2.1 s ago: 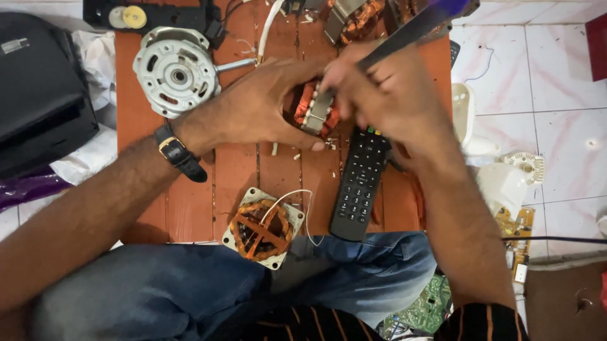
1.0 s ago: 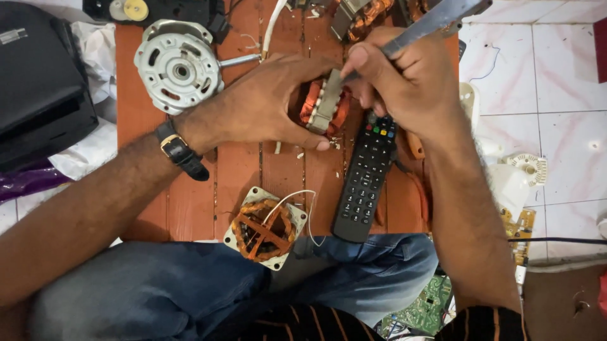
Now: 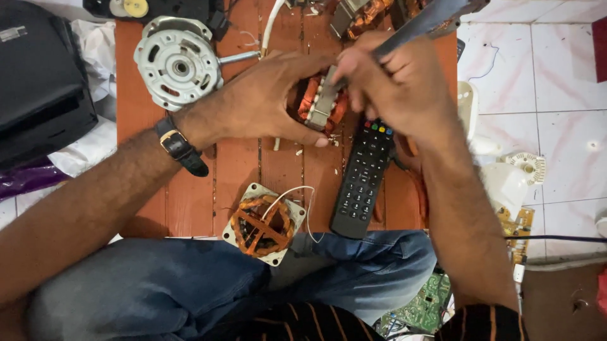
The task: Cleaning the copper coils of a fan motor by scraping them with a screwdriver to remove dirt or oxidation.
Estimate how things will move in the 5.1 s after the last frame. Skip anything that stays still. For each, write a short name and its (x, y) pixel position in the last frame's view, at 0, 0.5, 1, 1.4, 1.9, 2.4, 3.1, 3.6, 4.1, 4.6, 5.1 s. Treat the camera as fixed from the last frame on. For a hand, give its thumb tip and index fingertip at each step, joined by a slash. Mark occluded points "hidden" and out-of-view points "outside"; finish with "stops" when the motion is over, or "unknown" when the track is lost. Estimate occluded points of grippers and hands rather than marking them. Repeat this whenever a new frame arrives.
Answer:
metal blade with purple handle: (429, 18) (428, 18) (419, 23) (433, 17) (427, 19) (427, 17) (422, 21) (415, 23) stops
right hand: (341, 61)/(339, 79) (344, 60)/(340, 76) (341, 73)/(333, 77) (349, 56)/(345, 68) (347, 58)/(340, 72) (344, 57)/(341, 72) (339, 66)/(336, 79) (333, 70)/(330, 81) (333, 77)/(331, 86) stops

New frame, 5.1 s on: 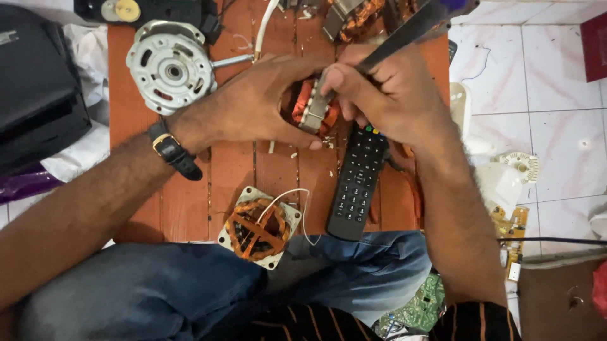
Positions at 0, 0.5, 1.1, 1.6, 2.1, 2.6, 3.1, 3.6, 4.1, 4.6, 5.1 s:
metal blade with purple handle: (414, 27) (412, 23) (438, 18) (438, 13) (444, 8) (430, 6) (448, 0) (443, 5) (435, 9) (434, 10) (430, 11)
left hand: (310, 147)/(334, 71) (310, 147)/(331, 84) (312, 150)/(332, 74) (315, 147)/(332, 73) (315, 148)/(330, 79) (314, 148)/(344, 48) (317, 150)/(345, 53) (313, 148)/(347, 54) (316, 149)/(344, 59) (314, 151)/(324, 70) (314, 148)/(327, 72)
right hand: (330, 76)/(330, 91) (330, 73)/(328, 90) (350, 46)/(346, 70) (354, 43)/(361, 71) (363, 34)/(368, 65) (360, 35)/(363, 67) (372, 22)/(366, 54) (376, 20)/(369, 50) (376, 22)/(368, 52) (377, 20)/(372, 53) (366, 27)/(365, 60)

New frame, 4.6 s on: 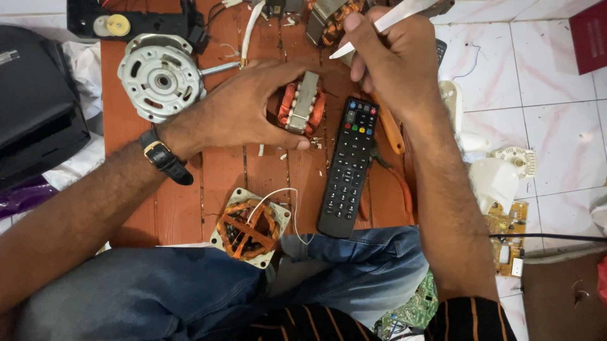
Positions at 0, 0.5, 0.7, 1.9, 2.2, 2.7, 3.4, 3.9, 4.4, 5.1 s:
small motor stator with red copper coils: (303, 102) (302, 103) (301, 103) (300, 103) (300, 103) (300, 103) (300, 102) (300, 99) (292, 85) (285, 65)
metal blade with purple handle: (407, 9) (403, 10) (401, 11) (395, 12) (395, 12) (397, 11) (393, 14) (398, 7) outside outside
left hand: (301, 151)/(307, 72) (301, 148)/(310, 74) (301, 149)/(312, 78) (300, 149)/(314, 80) (301, 150)/(314, 80) (301, 151)/(312, 77) (300, 149)/(312, 75) (300, 143)/(310, 74) (300, 111)/(293, 92) (293, 62)/(302, 11)
right hand: (352, 21)/(351, 54) (342, 28)/(345, 60) (341, 31)/(346, 61) (333, 37)/(345, 69) (336, 37)/(343, 67) (336, 36)/(346, 70) (336, 36)/(344, 66) (334, 34)/(338, 62) (333, 25)/(337, 54) (329, 13)/(329, 43)

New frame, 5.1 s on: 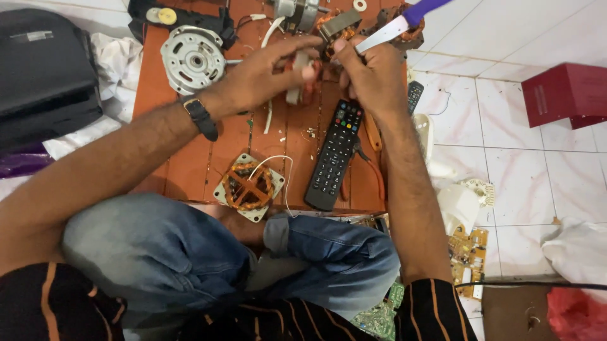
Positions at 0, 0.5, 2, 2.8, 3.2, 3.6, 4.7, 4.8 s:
small motor stator with red copper coils: (302, 78) (302, 73) (307, 95) (306, 95) (308, 96) stops
metal blade with purple handle: (393, 30) (399, 31) (379, 42) (372, 44) (387, 43) (380, 43) (421, 44) (406, 44)
left hand: (310, 74)/(320, 42) (306, 108)/(310, 66) (307, 124)/(310, 90) (306, 125)/(314, 89) (308, 126)/(311, 89) (309, 126)/(311, 88) (309, 129)/(311, 89) (310, 131)/(309, 97)
right hand: (340, 47)/(337, 68) (344, 41)/(340, 63) (329, 60)/(327, 83) (318, 70)/(320, 90) (331, 63)/(329, 77) (329, 60)/(327, 82) (361, 42)/(352, 61) (345, 51)/(338, 72)

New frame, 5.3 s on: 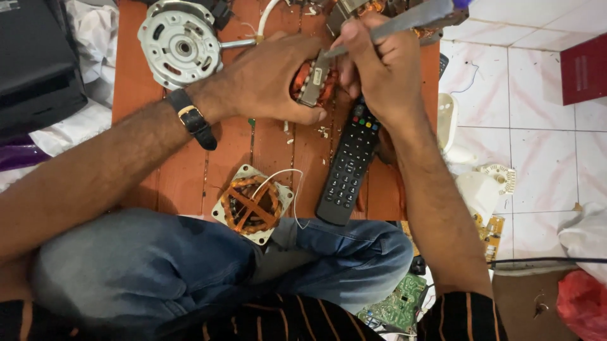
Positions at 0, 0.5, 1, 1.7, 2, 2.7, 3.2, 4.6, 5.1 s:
metal blade with purple handle: (425, 14) (423, 18) (404, 25) (403, 32) (416, 23) (419, 23) (406, 27) (410, 29) (404, 32)
left hand: (314, 116)/(315, 72) (317, 114)/(322, 60) (318, 114)/(325, 58) stops
right hand: (350, 25)/(339, 51) (346, 48)/(340, 70) (324, 60)/(335, 87) (321, 68)/(330, 89) (335, 50)/(335, 69) (346, 48)/(345, 68) (330, 59)/(337, 90) (341, 53)/(343, 73) (336, 54)/(341, 79)

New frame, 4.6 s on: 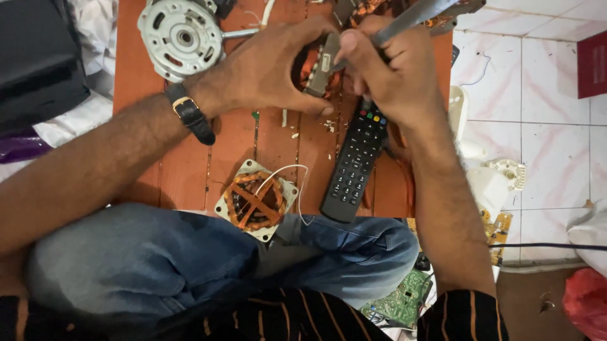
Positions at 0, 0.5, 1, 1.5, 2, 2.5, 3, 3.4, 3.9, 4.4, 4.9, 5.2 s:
metal blade with purple handle: (420, 12) (413, 16) (410, 17) (412, 19) (409, 21) (400, 28) (393, 31) (394, 32) stops
right hand: (346, 40)/(348, 63) (340, 42)/(346, 68) (341, 40)/(342, 66) (342, 42)/(350, 72) (342, 43)/(353, 75) (339, 46)/(344, 75) (333, 52)/(343, 83) (329, 58)/(338, 84) (332, 52)/(343, 83) (344, 44)/(351, 76) (339, 46)/(342, 73) (331, 59)/(338, 84)

